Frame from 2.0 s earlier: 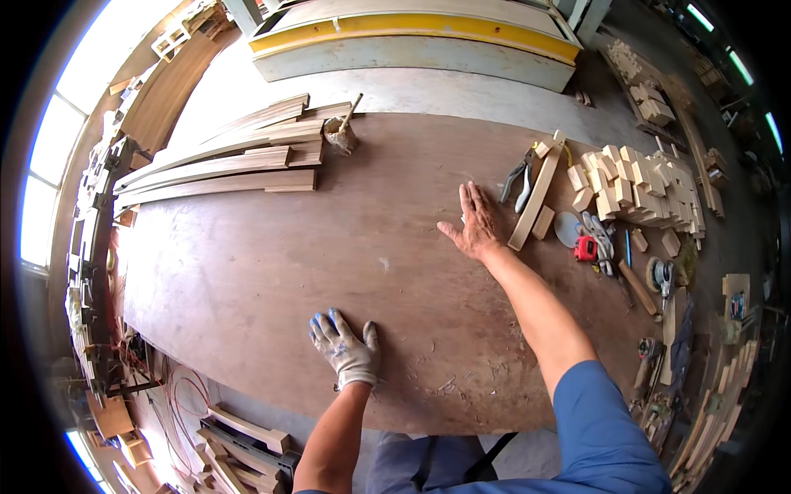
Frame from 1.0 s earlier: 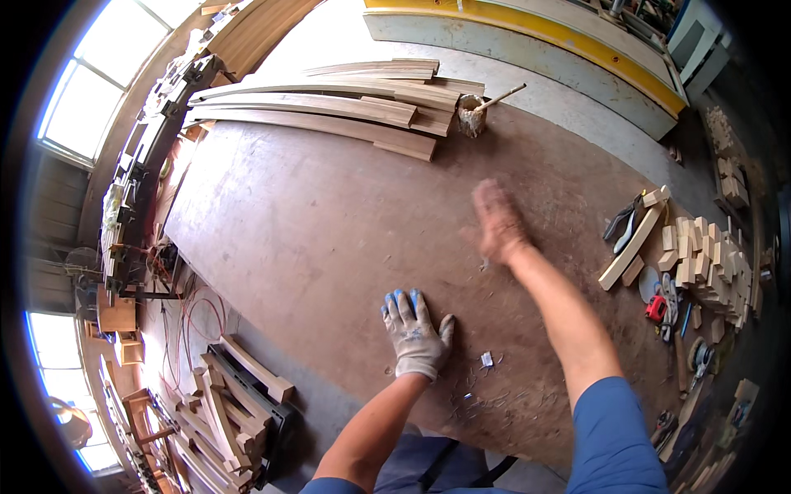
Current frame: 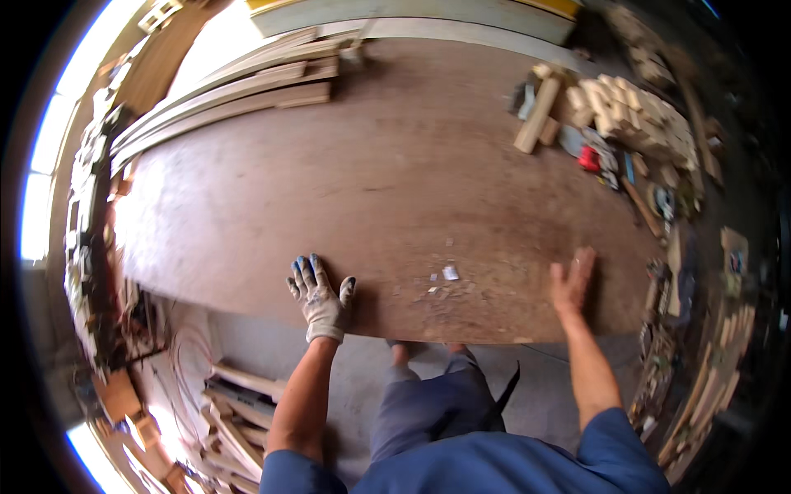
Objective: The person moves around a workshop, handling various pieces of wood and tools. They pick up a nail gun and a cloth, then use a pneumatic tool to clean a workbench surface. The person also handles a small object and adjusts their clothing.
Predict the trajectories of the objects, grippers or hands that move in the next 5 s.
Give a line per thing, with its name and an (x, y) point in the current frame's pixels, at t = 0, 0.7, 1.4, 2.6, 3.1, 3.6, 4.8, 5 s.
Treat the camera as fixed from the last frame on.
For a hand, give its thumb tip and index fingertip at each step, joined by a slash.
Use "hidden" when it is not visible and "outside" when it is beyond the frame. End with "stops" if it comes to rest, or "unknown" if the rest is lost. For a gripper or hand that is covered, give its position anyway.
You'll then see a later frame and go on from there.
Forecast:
pile of staples and small scraps: (447, 282) (447, 282) (463, 293) hidden (463, 304) hidden hidden hidden
left hand: (350, 280)/(312, 257) (429, 258)/(405, 223) (462, 291)/(450, 245) (496, 317)/(507, 292) (449, 331)/(426, 282) (510, 329)/(500, 281) (486, 363)/(485, 331) (480, 386)/(484, 363)
right hand: (555, 266)/(584, 249) (484, 241)/(499, 211) (465, 315)/(493, 277) (485, 373)/(485, 380) (473, 343)/(462, 354) (484, 325)/(462, 329) (476, 324)/(450, 316) (475, 327)/(450, 320)

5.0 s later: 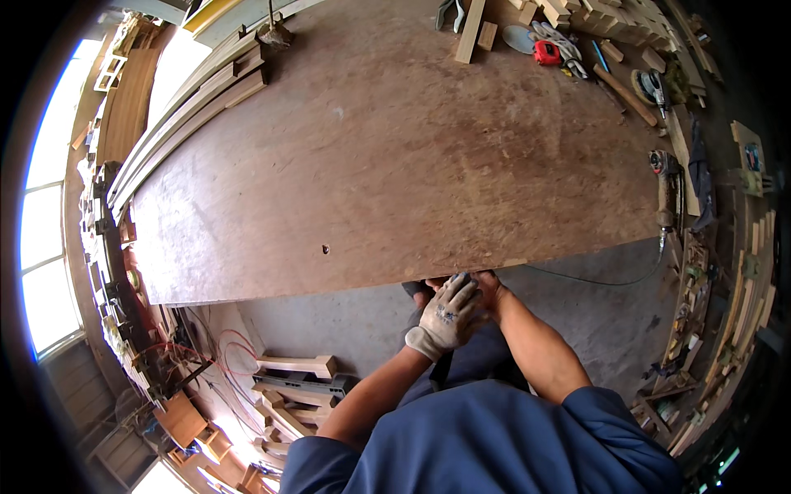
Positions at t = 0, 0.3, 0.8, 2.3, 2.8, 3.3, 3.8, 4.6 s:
pile of staples and small scraps: hidden hidden hidden hidden hidden (441, 333) (263, 375) (190, 377)
left hand: (483, 322)/(481, 296) (483, 316)/(477, 284) (398, 275)/(376, 247) (386, 393)/(387, 389) (387, 397)/(390, 392) (374, 390)/(378, 386) (397, 399)/(401, 397) (292, 393)/(295, 390)
right hand: (470, 260)/(445, 258) (465, 266)/(446, 260) (480, 257)/(488, 276) (472, 310)/(484, 321) (458, 321)/(471, 328) (439, 297)/(451, 311) (268, 337)/(276, 350) (199, 352)/(201, 362)

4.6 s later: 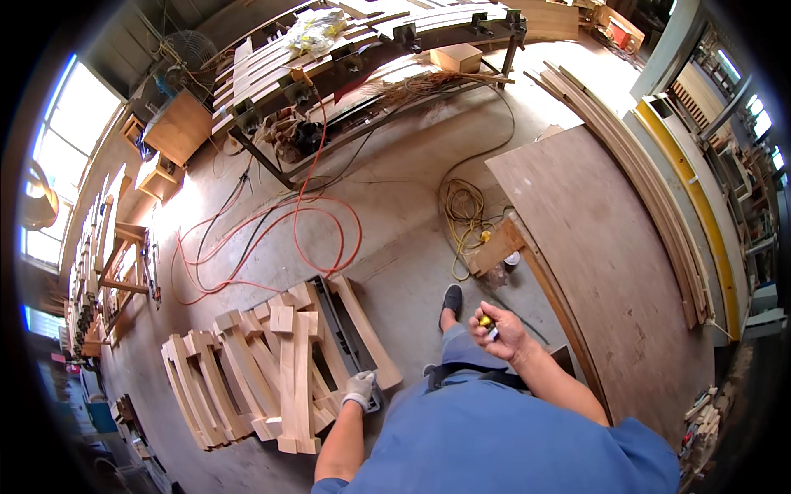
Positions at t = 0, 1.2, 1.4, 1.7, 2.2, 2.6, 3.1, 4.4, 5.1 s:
pile of staples and small scraps: (489, 327) (454, 182) (461, 182) (472, 182) (489, 181) hidden hidden (506, 160) hidden
left hand: (372, 374)/(374, 374) (327, 215)/(327, 219) (332, 189)/(332, 191) (383, 157)/(382, 159) (424, 136)/(422, 138) (459, 127)/(457, 130) (486, 131)/(482, 133) (550, 140)/(549, 144) (520, 150)/(516, 150)
right hand: (486, 301)/(480, 314) (462, 166)/(454, 179) (465, 163)/(458, 177) (485, 143)/(476, 156) (503, 178)/(491, 177) (505, 165)/(493, 160) (484, 149)/(472, 143) (514, 164)/(512, 158) (407, 198)/(403, 195)

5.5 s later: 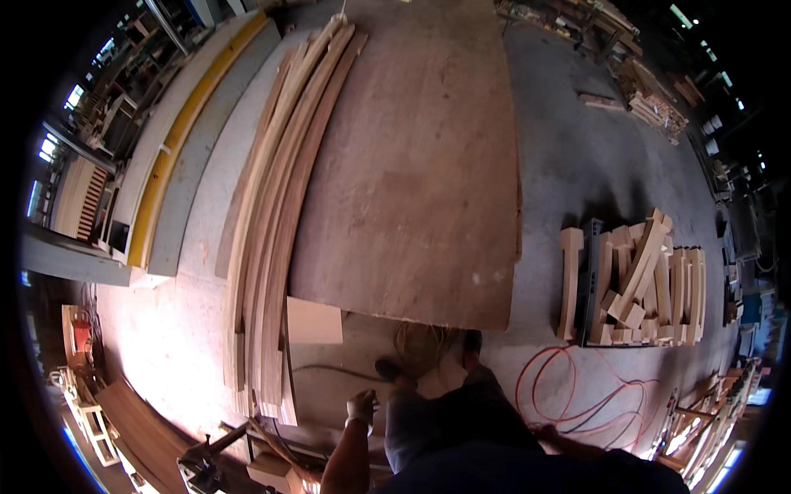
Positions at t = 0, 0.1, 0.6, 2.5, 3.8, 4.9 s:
left hand: (373, 392)/(376, 393) (370, 393)/(372, 394) (422, 398)/(417, 398) (540, 122)/(534, 124) (514, 46)/(507, 51) (497, 27)/(492, 32)
right hand: (530, 427)/(527, 428) (522, 434)/(520, 433) (546, 384)/(545, 389) (596, 168)/(595, 171) (562, 87)/(564, 92) outside

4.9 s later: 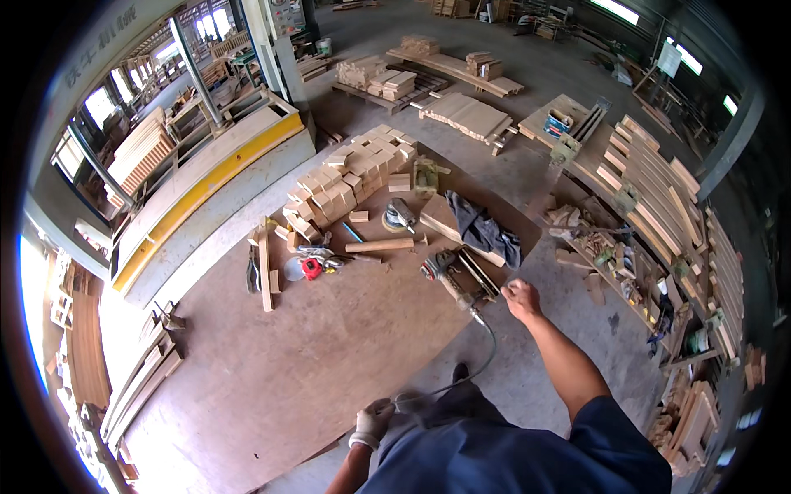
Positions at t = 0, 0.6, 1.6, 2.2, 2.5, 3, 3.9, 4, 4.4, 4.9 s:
pneumatic nail gun: (457, 278) (457, 278) (380, 354) (329, 402) (339, 399) (341, 406) (343, 406) (339, 402) (382, 334) (485, 262)
dark gray cloth: (483, 230) (462, 220) (444, 286) (385, 305) (391, 308) (393, 299) (387, 299) (385, 298) (389, 305) (389, 305)
long thick wooden block: (452, 225) (447, 227) (416, 296) (359, 297) (345, 287) stops
left hand: (393, 407)/(389, 402) (424, 378)/(415, 375) (392, 368)/(383, 362) (349, 412)/(343, 410) (358, 406)/(352, 404) (358, 415)/(350, 413) (361, 417)/(355, 415) (360, 414)/(353, 411) (413, 354)/(409, 355) (470, 316)/(459, 304)
right hand: (502, 290)/(509, 288) (468, 257)/(473, 214) (457, 316)/(454, 268) (381, 327)/(392, 284) (391, 304)/(387, 288) (372, 316)/(372, 306) (394, 356)/(380, 317) (389, 351)/(379, 317) (423, 375)/(414, 353) (484, 290)/(491, 278)

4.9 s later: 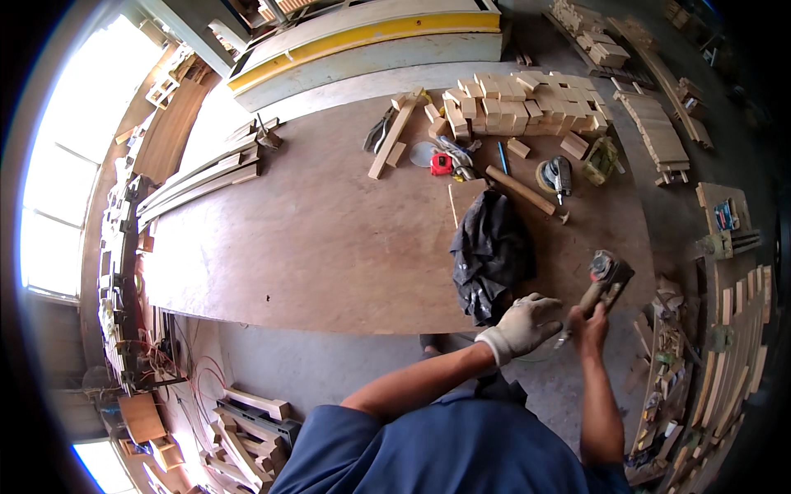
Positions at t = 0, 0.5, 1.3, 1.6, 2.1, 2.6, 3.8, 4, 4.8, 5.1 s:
pneumatic nail gun: (602, 287) (614, 259) (608, 270) (608, 270) (608, 270) (608, 270) hidden hidden hidden hidden
gray air hose: hidden (531, 349) (485, 347) (432, 359) (432, 359) (432, 359) hidden hidden hidden hidden
left hand: (553, 325)/(553, 304) (440, 329)/(437, 323) (406, 350)/(406, 345) (386, 389)/(387, 390) (451, 444)/(452, 444) (416, 457)/(417, 455) (356, 450)/(360, 448) (327, 441)/(330, 440) (246, 422)/(250, 422) (195, 397)/(194, 394)
right hand: (578, 306)/(590, 301) (601, 267)/(609, 265) (512, 356)/(509, 353) (503, 346)/(506, 343) (507, 367)/(511, 364) (497, 368)/(503, 367) (343, 336)/(345, 340) (315, 330)/(319, 329) (258, 342)/(265, 341) (206, 362)/(210, 358)

